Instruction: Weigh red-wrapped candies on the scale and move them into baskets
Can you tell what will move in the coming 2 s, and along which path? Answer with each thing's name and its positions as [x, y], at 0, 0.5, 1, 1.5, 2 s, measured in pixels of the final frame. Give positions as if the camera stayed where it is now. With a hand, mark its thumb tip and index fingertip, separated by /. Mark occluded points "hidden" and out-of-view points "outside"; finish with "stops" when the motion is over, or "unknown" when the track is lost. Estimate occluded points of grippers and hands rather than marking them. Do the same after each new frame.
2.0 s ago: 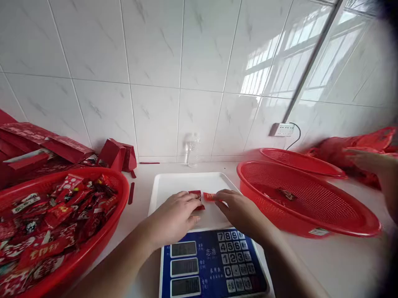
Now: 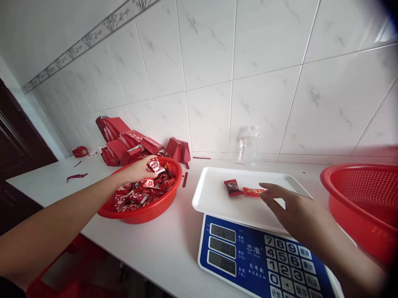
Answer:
red and white patterned candy: [154, 166] [226, 168] [220, 179] [229, 194] hidden
orange-red candy with yellow lettering: hidden [230, 199] [248, 210] stops
long red floral candy: hidden [244, 205] [243, 199] [263, 202] [264, 201]
left hand: [160, 175]/[159, 157] [233, 182]/[225, 155] [227, 195]/[226, 171] [246, 208]/[234, 181] [247, 192]/[243, 180]
right hand: [261, 192]/[258, 187] [269, 188]/[261, 182] [249, 203]/[239, 207] [259, 198]/[256, 209] [267, 200]/[261, 206]

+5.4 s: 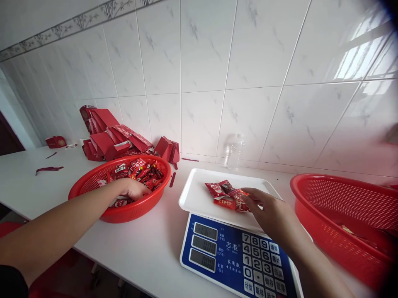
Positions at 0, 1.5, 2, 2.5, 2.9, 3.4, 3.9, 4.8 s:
orange-red candy with yellow lettering: [225, 203] [225, 203] [225, 203] [225, 203] [225, 203] [225, 203] [225, 203] [226, 213]
small red candy: hidden [222, 160] [222, 163] [212, 178] [222, 181] [220, 177] [218, 173] hidden
long dark red candy with flower emblems: hidden [259, 175] [259, 177] [261, 180] [253, 202] [251, 199] [252, 198] [254, 200]
left hand: [140, 204]/[147, 202] [227, 163]/[231, 162] [225, 163]/[229, 161] [216, 184]/[211, 183] [225, 184]/[227, 188] [219, 188]/[223, 197] [214, 176]/[221, 175] [227, 215]/[232, 187]
right hand: [245, 195]/[239, 193] [262, 181]/[262, 175] [262, 181]/[260, 176] [260, 182]/[258, 178] [259, 199]/[257, 197] [254, 199]/[249, 199] [253, 198]/[245, 192] [248, 199]/[241, 191]

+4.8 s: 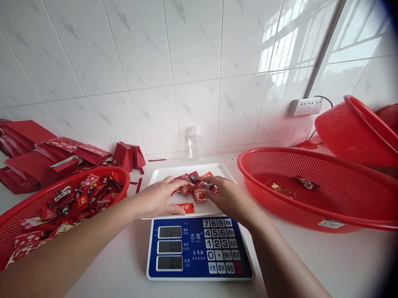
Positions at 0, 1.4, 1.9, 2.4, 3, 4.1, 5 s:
orange-red candy with yellow lettering: [185, 209] [180, 201] stops
long red floral candy: [199, 195] [198, 195] [198, 195] hidden hidden [207, 191] [205, 193]
long dark red candy with flower emblems: [210, 187] [209, 191] hidden hidden hidden [184, 181] [187, 178]
left hand: [186, 211]/[190, 181] [110, 181]/[111, 175] [161, 188]/[163, 184] [177, 196]/[181, 190] [185, 182]/[180, 182] [195, 187]/[194, 184] [184, 169]/[187, 178]
right hand: [203, 188]/[198, 182] [211, 171]/[206, 180] [204, 174]/[203, 183] [198, 195]/[195, 199] [197, 194]/[197, 201] [193, 183]/[196, 194] [189, 184]/[188, 191]

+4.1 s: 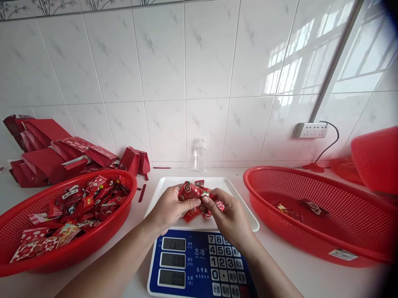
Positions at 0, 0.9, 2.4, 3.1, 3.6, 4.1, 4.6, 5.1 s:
long dark red candy with flower emblems: [195, 192] [199, 189] [200, 193] [197, 194] [198, 196] [196, 197] [201, 195] [203, 196]
left hand: [207, 199]/[204, 196] [196, 181]/[198, 190] [206, 200]/[209, 206] [205, 203]/[197, 213] [208, 203]/[208, 210] [209, 206]/[217, 206] [201, 193]/[202, 199] [188, 180]/[189, 177]
right hand: [204, 195]/[205, 207] [201, 196]/[198, 202] [203, 201]/[195, 200] [204, 197]/[198, 213] [205, 199]/[202, 208] [201, 203]/[198, 209] [197, 206]/[196, 213] [200, 203]/[199, 215]

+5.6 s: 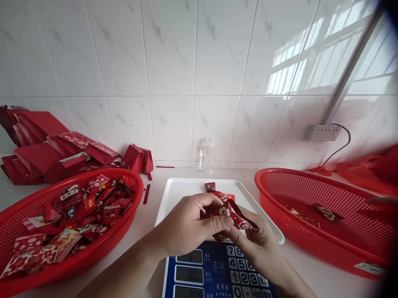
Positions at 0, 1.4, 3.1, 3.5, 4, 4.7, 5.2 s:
long red floral candy: [244, 223] [235, 210] [221, 214] [220, 215] [218, 213] [216, 210] hidden
long dark red candy with flower emblems: [221, 213] [216, 194] [196, 197] [190, 202] [190, 206] [191, 207] [192, 208]
left hand: [245, 225]/[235, 223] [224, 199]/[224, 197] [199, 200]/[202, 198] [202, 216]/[204, 198] [194, 220]/[199, 203] [194, 220]/[196, 205] [194, 220]/[195, 206]
right hand: [220, 220]/[225, 235] [224, 210]/[217, 211] [208, 189]/[203, 187] [217, 210]/[216, 193] [247, 199]/[233, 195] [211, 222]/[208, 191] [241, 197]/[233, 197]

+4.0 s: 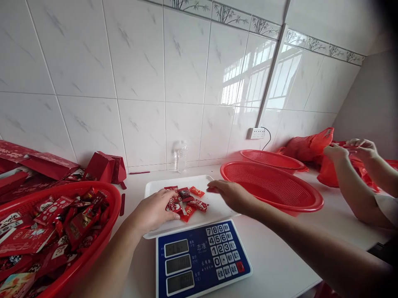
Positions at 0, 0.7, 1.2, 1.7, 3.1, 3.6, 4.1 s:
dark red square candy: [184, 193] [184, 193] [184, 193] [184, 193] [184, 193] [215, 182] [242, 173]
left hand: [178, 215]/[181, 200] [179, 215]/[179, 202] [179, 215]/[178, 203] [181, 214]/[180, 204] [160, 194]/[169, 186] [162, 192]/[170, 184] [171, 194]/[174, 189]
right hand: [218, 188]/[207, 187] [193, 214]/[187, 188] [213, 188]/[207, 189] [212, 195]/[206, 184] [192, 189]/[191, 176] [168, 205]/[171, 206] [243, 165]/[239, 171]

